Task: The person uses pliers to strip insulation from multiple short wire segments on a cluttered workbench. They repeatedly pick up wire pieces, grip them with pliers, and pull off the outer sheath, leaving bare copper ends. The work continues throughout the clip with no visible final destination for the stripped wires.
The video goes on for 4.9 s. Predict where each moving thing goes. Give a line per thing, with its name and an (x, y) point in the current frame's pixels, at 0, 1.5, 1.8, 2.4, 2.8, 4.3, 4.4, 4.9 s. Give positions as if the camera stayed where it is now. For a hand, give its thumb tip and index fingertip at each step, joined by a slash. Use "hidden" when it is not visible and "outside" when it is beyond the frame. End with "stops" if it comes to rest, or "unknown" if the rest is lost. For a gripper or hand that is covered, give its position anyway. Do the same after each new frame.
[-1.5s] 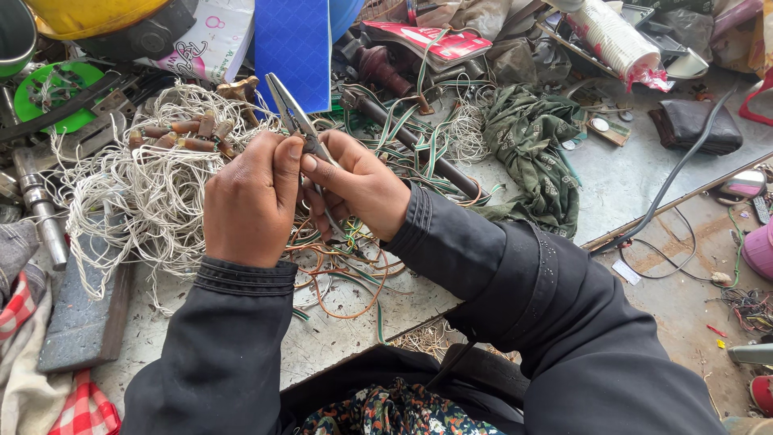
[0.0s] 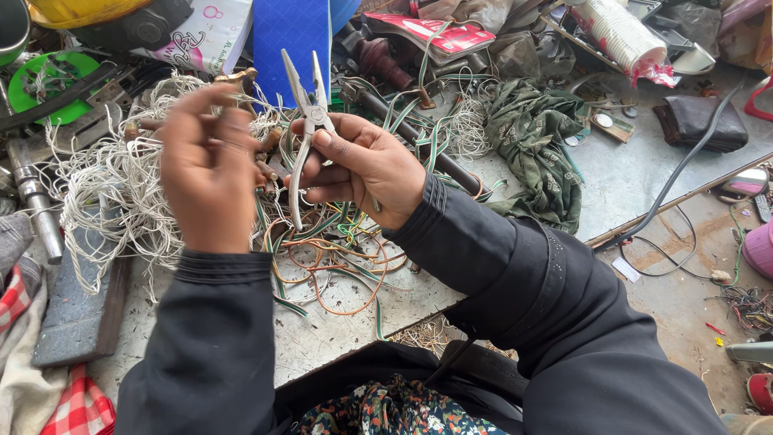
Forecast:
metal needle-nose pliers: (315, 117) (374, 99) (387, 128) (388, 106) (370, 125) (327, 144) (325, 144) (324, 129)
green-white striped wire with brown connector: hidden (345, 110) (309, 117) (401, 139) (338, 171) (231, 97) (230, 99) (269, 125)
left hand: (239, 106)/(233, 95) (279, 144)/(279, 120) (263, 135)/(255, 104) (329, 159)/(319, 128) (345, 172)/(327, 131) (213, 94)/(211, 87) (225, 100)/(219, 93) (286, 131)/(283, 119)
right hand: (325, 132)/(297, 124) (381, 124)/(370, 91) (397, 137)/(378, 120) (370, 126)/(371, 110) (346, 153)/(327, 138) (341, 171)/(330, 127) (342, 166)/(340, 140) (349, 150)/(344, 116)

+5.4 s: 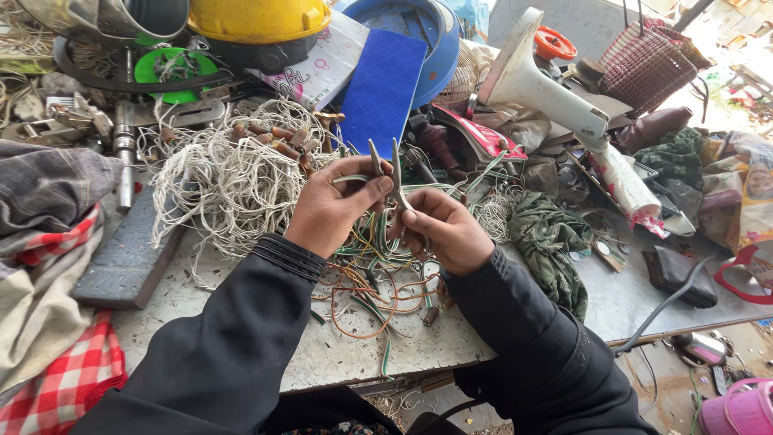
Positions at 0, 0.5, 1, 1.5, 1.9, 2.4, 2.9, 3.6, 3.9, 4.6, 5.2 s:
metal needle-nose pliers: (391, 188) (390, 170) (411, 167) (395, 183) (400, 182) (410, 187) (415, 172) (425, 177) (411, 188) (401, 192) (393, 189)
green-white striped wire with brown connector: (360, 179) (346, 169) (340, 138) (359, 182) (373, 192) (396, 207) (410, 183) (420, 182) (431, 208) (432, 216) (413, 206)
left hand: (385, 183)/(389, 168) (362, 156)/(376, 143) (307, 119)/(320, 103) (357, 149)/(369, 126) (388, 181)/(402, 163) (391, 192)/(410, 171) (392, 192)/(407, 169) (402, 196)/(390, 163) (402, 198)/(398, 185) (393, 195)/(385, 188) (386, 195)/(374, 186)
right hand: (411, 212)/(399, 208) (449, 209)/(415, 225) (409, 234)/(415, 220) (394, 245)/(400, 222) (395, 245)/(405, 222) (412, 220)/(431, 188) (420, 193)/(429, 162) (421, 198)/(425, 193) (400, 213)/(409, 208) (392, 216)/(398, 214) (396, 222)/(400, 206)

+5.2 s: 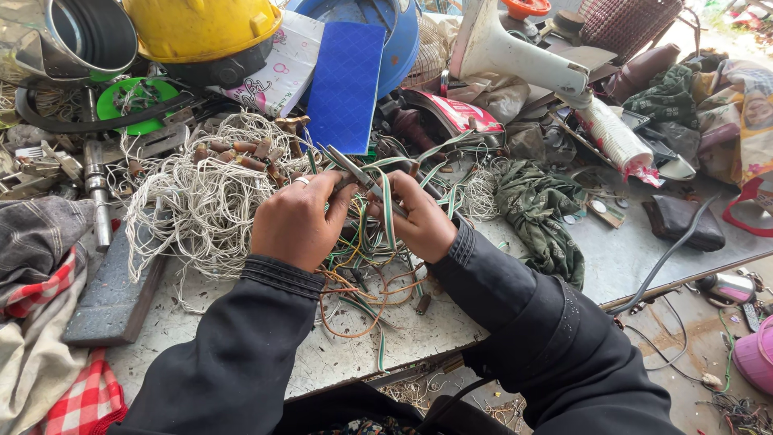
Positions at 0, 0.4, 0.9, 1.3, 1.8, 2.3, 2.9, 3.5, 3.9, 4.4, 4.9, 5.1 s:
metal needle-nose pliers: (365, 180) (364, 181) (366, 182) (373, 188) (367, 173) (317, 192) (355, 211) (366, 203) (364, 202) (370, 204) (375, 205) (378, 208)
green-white striped wire with brown connector: (385, 193) (376, 196) (389, 197) (403, 179) (350, 213) (348, 200) (346, 182) (360, 195) (360, 195) (351, 206) (369, 212) (371, 213)
left hand: (353, 187)/(340, 180) (352, 192)/(339, 183) (363, 196)/(343, 185) (367, 196)/(355, 187) (326, 188)/(329, 180) (243, 170)/(240, 164) (347, 189)/(340, 169) (358, 206)/(350, 189) (357, 205)/(350, 191) (370, 217)/(347, 200) (373, 209)/(364, 222) (367, 209)/(362, 237)
right hand: (373, 212)/(375, 195) (377, 213)/(374, 194) (371, 210)/(380, 201) (359, 226)/(377, 214) (368, 208)/(356, 211) (325, 221)/(302, 202) (360, 231)/(342, 222) (369, 228)/(356, 214) (367, 228)/(351, 214) (359, 241)/(360, 223) (366, 236)/(374, 219) (371, 230)/(385, 208)

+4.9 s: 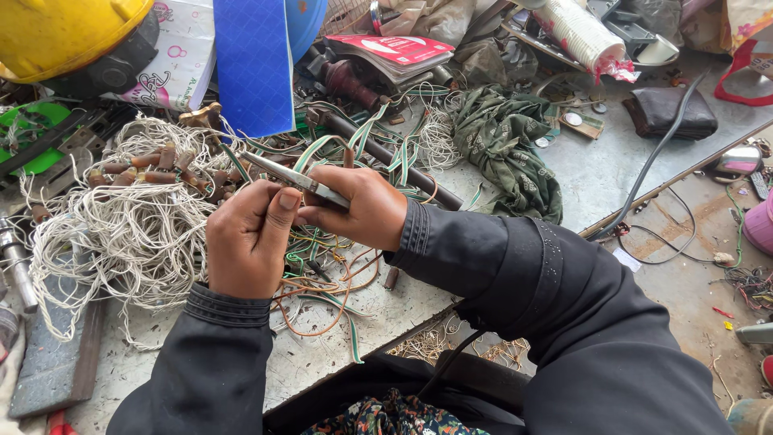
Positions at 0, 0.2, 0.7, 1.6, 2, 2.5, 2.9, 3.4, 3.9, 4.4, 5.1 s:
metal needle-nose pliers: (304, 182) (308, 184) (305, 177) (300, 175) (301, 174) (297, 174) (303, 186) (307, 176) (301, 178) (296, 169) (295, 175)
green-white striped wire with brown connector: (296, 193) (298, 193) (291, 184) (292, 186) (294, 186) (290, 187) (285, 195) (296, 191) (285, 184) (272, 176) (287, 184)
left hand: (293, 190)/(293, 205) (288, 191)/(296, 223) (300, 192)/(300, 206) (270, 180)/(291, 209) (285, 186)/(292, 203) (282, 182)/(269, 182) (259, 184)/(288, 204) (278, 185)/(295, 197) (262, 176)/(287, 202) (280, 184)/(265, 182) (286, 185)/(271, 178)
right hand: (302, 220)/(309, 197) (307, 211)/(316, 183) (311, 204)/(309, 173) (306, 208)/(304, 174) (308, 204)/(306, 175) (301, 210)/(304, 181) (301, 215)/(304, 190) (300, 220)/(300, 188) (296, 229)/(296, 210) (302, 205)/(285, 163) (307, 206)/(288, 155)

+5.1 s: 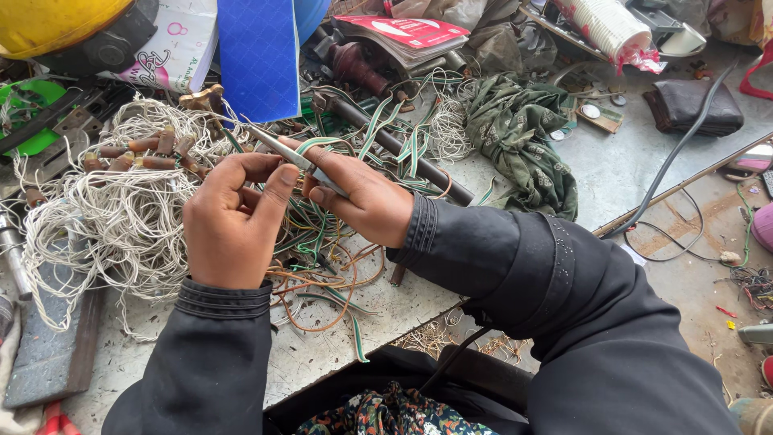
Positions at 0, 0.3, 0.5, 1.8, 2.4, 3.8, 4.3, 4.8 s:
metal needle-nose pliers: (302, 163) (303, 165) (304, 165) (309, 169) (312, 170) (312, 158) (313, 168) (312, 176)
left hand: (293, 174)/(277, 166) (292, 177)/(279, 163) (292, 178)/(270, 168) (299, 179)/(284, 166) (298, 178)/(287, 172) (300, 180)/(290, 166) (297, 182)/(282, 181) (297, 182)/(282, 183)
right hand: (313, 196)/(295, 143) (312, 200)/(291, 133) (316, 199)/(308, 156) (312, 203)/(315, 176) (308, 220)/(323, 180) (316, 197)/(333, 170) (326, 199)/(327, 172) (320, 205)/(321, 178)

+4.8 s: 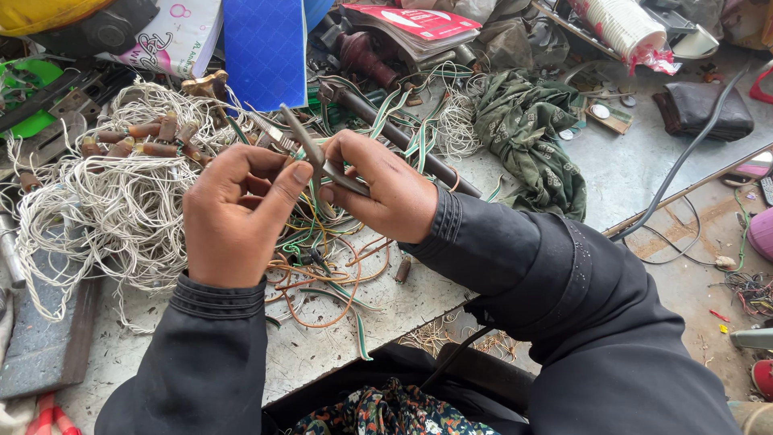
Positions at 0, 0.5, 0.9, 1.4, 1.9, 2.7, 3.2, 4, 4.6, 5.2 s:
metal needle-nose pliers: (319, 166) (313, 185) (310, 172) (311, 165) (316, 156) (320, 147) (317, 159) (312, 152) (314, 152) (321, 147)
green-white striped wire with brown connector: (298, 161) (292, 181) (289, 178) (287, 162) (302, 174) (292, 156) (286, 163) (298, 158) (300, 160) (277, 150)
left hand: (304, 171)/(288, 171) (298, 184)/(302, 163) (293, 200)/(300, 163) (292, 179)/(290, 155) (295, 162)/(292, 171) (305, 168)/(273, 165) (298, 164)/(266, 178) (274, 153)/(301, 194) (285, 154)/(305, 191) (291, 158)/(273, 133)
right hand: (326, 195)/(328, 167) (320, 217)/(319, 190) (329, 202)/(310, 185) (330, 186)/(320, 179) (310, 204)/(315, 186) (314, 183)/(318, 172) (315, 199)/(322, 199) (326, 184)/(314, 190) (327, 186)/(311, 196) (324, 183)/(308, 159)

